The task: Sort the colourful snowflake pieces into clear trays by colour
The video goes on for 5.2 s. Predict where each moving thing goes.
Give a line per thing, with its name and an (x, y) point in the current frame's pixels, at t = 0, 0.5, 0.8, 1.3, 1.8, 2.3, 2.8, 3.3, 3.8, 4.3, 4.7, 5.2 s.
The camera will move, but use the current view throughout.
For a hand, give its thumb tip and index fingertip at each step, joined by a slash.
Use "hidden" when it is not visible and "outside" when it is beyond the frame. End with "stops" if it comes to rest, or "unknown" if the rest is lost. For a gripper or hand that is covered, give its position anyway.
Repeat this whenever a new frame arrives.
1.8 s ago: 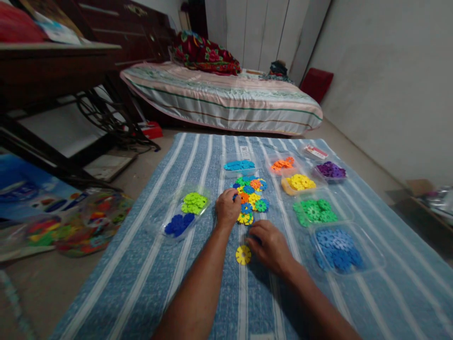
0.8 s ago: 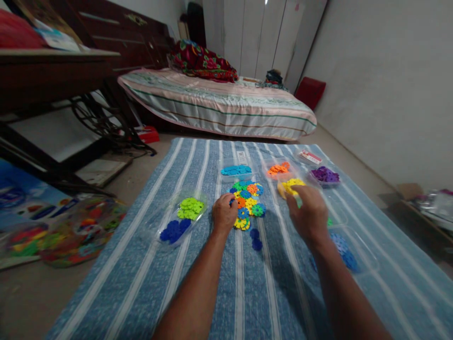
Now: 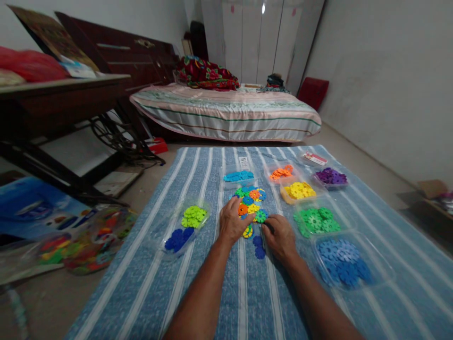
orange snowflake piece: (242, 210) (238, 210) (236, 209) (233, 209) (232, 209) (232, 210) (230, 208) stops
left hand: (251, 215)/(242, 200) (241, 212)/(244, 206) (237, 210)/(242, 206) (236, 209)/(238, 205) (237, 208)/(236, 201) (238, 205)/(233, 198) (236, 203)/(234, 201) (235, 203)/(231, 199) (235, 203)/(229, 199) (235, 206)/(230, 199) (234, 207)/(230, 200) (234, 208)/(234, 204)

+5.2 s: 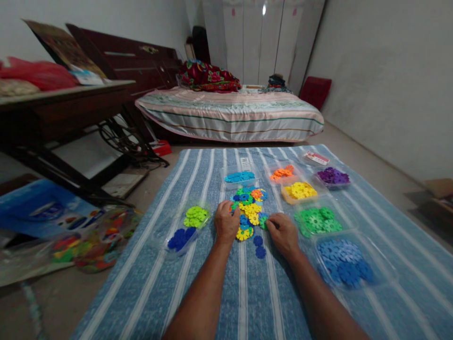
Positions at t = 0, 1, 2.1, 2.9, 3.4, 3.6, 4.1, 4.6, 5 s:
orange snowflake piece: (229, 208) (223, 206) (219, 208) (220, 207) stops
left hand: (235, 208)/(235, 204) (243, 212)/(243, 207) (234, 210)/(238, 207) (234, 210)/(239, 208) (241, 210)/(240, 209) (243, 212)/(240, 208) (241, 211)/(240, 208) (237, 208)/(242, 207) (237, 207)/(242, 204)

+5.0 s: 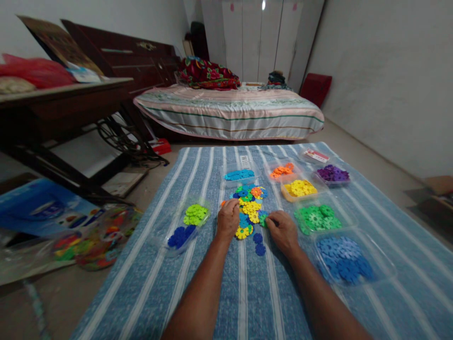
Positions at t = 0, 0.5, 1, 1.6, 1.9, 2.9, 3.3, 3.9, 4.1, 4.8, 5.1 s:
left hand: (236, 205)/(242, 202) (233, 204)/(239, 200) (232, 209)/(238, 205) (238, 211)/(236, 209) (237, 211)/(236, 212) (234, 205)/(236, 204) (237, 206)/(237, 211) stops

